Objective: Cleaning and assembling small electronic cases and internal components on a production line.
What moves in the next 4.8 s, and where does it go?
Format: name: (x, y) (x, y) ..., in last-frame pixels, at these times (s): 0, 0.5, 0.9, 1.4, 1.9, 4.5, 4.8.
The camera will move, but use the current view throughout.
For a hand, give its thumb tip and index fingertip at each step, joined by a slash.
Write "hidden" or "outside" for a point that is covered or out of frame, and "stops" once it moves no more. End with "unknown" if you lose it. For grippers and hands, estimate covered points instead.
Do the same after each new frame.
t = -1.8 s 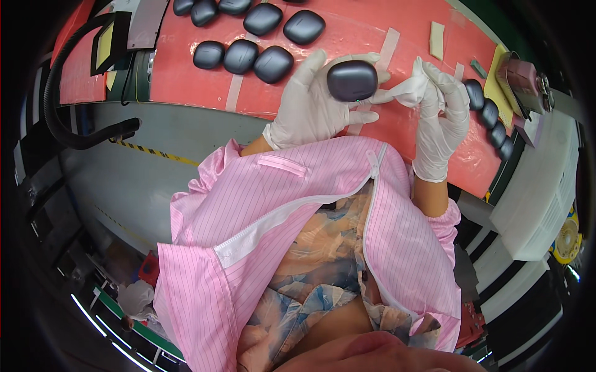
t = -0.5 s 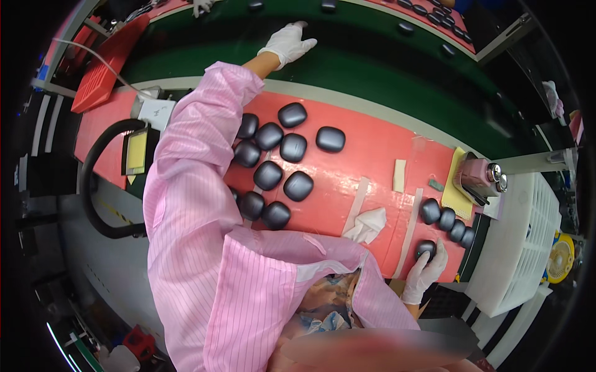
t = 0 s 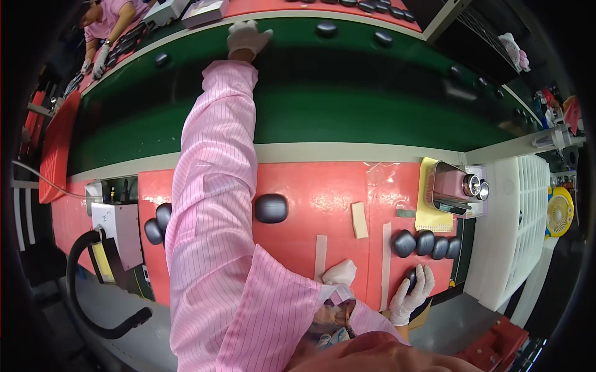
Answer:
dark gray earbud case: (412, 279) (408, 282) (416, 273) (442, 264) (448, 269) stops
dark gray earbud case: (237, 107) (268, 170) (302, 234) hidden hidden (277, 254) (277, 254)
dark gray earbud case: (326, 29) (339, 39) (326, 240) (304, 253) (358, 289) (175, 294) (167, 285)
left hand: (272, 32)/(253, 23) (341, 45)/(326, 34) (309, 255)/(332, 215) (300, 270)/(307, 240) (347, 291)/(349, 263) (165, 300)/(175, 290) (154, 285)/(163, 278)
right hand: (408, 281)/(421, 266) (404, 285)/(416, 271) (409, 273)/(429, 261) (436, 263)/(457, 257) (367, 310)/(373, 287) (347, 274)/(338, 266) (347, 278)/(337, 272)

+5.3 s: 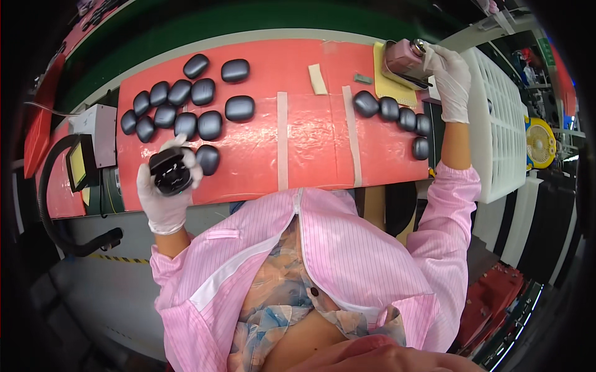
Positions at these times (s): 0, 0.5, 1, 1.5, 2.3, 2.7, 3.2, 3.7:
white wiping cloth: (429, 56) (346, 70) (280, 146) (285, 143) (270, 158) (277, 154) (272, 156) (309, 147)
dark gray earbud case: (171, 172) (260, 119) (259, 133) (260, 141) (263, 142) stops
left hand: (136, 164)/(182, 137) (228, 92)/(280, 96) (234, 106)/(278, 111) (237, 114)/(290, 121) (247, 147)/(274, 115) (235, 147)/(279, 114) (246, 146)/(281, 121) (232, 140)/(282, 113)
right hand: (435, 55)/(434, 44) (352, 80)/(345, 68) (294, 145)/(277, 136) (307, 142)/(289, 136) (271, 168)/(270, 163) (295, 154)/(287, 140) (291, 162)/(271, 159) (317, 148)/(313, 132)

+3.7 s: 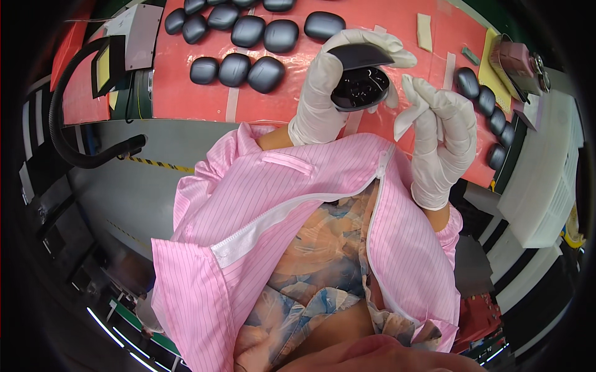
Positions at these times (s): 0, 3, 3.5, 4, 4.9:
white wiping cloth: (410, 104) (366, 90) (365, 89) (391, 96) (409, 76)
right hand: (414, 109)/(420, 90) (360, 88)/(359, 71) (369, 82)/(367, 68) (396, 87)/(391, 74) (408, 90)/(409, 72)

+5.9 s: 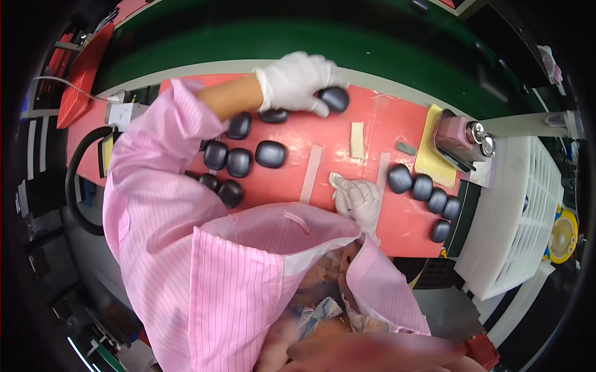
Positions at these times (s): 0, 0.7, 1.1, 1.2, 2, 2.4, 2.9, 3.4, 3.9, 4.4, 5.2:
white wiping cloth: (337, 182) (322, 220) (323, 205) (323, 203) (323, 183) (326, 181) (217, 225) (283, 213) (322, 197) (270, 238) (301, 216)
dark gray earbud case: (333, 99) (319, 195) (316, 209) (318, 208) (188, 245) (158, 214) (203, 225) (261, 218) (259, 232) (265, 223) (270, 222)
left hand: (322, 111)/(346, 83) (304, 208)/(308, 171) (308, 221)/(311, 194) (311, 222)/(314, 196) (178, 239)/(209, 234) (149, 206)/(158, 204) (179, 195)/(217, 193) (231, 177)/(279, 193) (236, 221)/(287, 194) (242, 226)/(292, 194) (237, 206)/(298, 192)
right hand: (339, 191)/(336, 178) (325, 200)/(330, 168) (331, 205)/(324, 183) (330, 208)/(325, 186) (325, 194)/(322, 182) (330, 190)/(325, 180) (237, 228)/(210, 229) (303, 224)/(284, 219) (335, 204)/(323, 196) (276, 247)/(267, 238) (305, 227)/(296, 222)

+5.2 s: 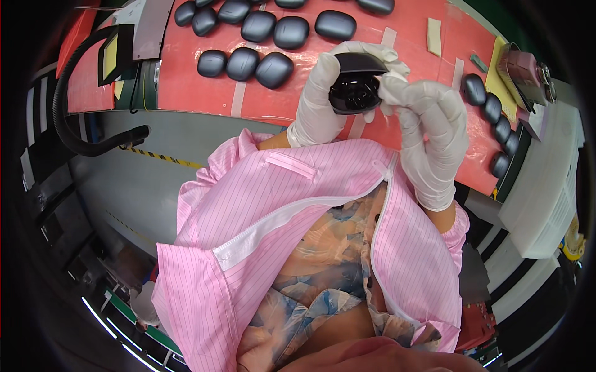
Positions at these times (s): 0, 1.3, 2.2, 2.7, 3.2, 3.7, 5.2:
white wiping cloth: (391, 90) (430, 101) (390, 98) (371, 93) (434, 95) (417, 103) (412, 80)
dark gray earbud case: (357, 84) (376, 80) (377, 83) (381, 73) (369, 80) (368, 80) (364, 64)
left hand: (312, 48)/(389, 58) (329, 32)/(414, 55) (366, 87)/(396, 55) (354, 60)/(401, 51) (308, 36)/(407, 42) (325, 40)/(398, 41) (325, 22)/(388, 39)
right hand: (394, 107)/(392, 91) (426, 115)/(428, 101) (396, 116)/(387, 91) (391, 108)/(385, 91) (433, 117)/(438, 97) (415, 119)/(415, 103) (415, 100)/(418, 80)

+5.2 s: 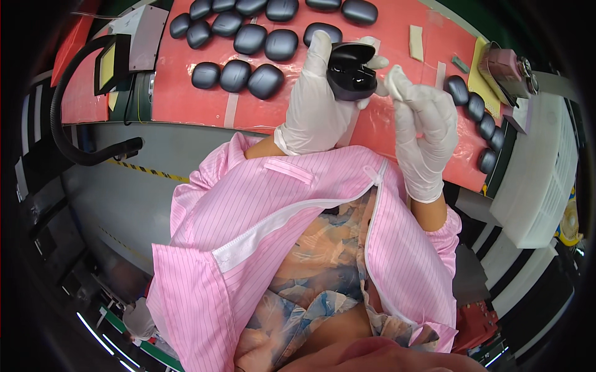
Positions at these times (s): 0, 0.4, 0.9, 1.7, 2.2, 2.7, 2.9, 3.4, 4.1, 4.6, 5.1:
white wiping cloth: (397, 84) (365, 86) (396, 108) (352, 91) hidden hidden hidden (533, 78) (370, 64) (382, 77) (393, 90)
dark gray earbud case: (352, 72) (360, 68) (351, 73) (353, 69) (351, 84) (353, 84) (360, 83) (357, 83) (347, 76) (347, 43) (377, 83)
left hand: (316, 33)/(373, 47) (326, 31)/(378, 42) (304, 22)/(384, 49) (325, 44)/(371, 46) (295, 31)/(398, 59) (299, 41)/(382, 55) (318, 36)/(391, 60) (327, 48)/(384, 59) (332, 41)/(369, 58) (339, 40)/(366, 49) (355, 59)/(396, 60)
right hand: (400, 103)/(402, 83) (384, 103)/(371, 90) (396, 117)/(393, 104) (364, 108)/(358, 92) (388, 111)/(390, 104) (381, 114)/(381, 104) (391, 109)/(391, 100) (535, 78)/(535, 78) (380, 91)/(376, 79) (349, 91)/(349, 83) (404, 108)/(398, 89)

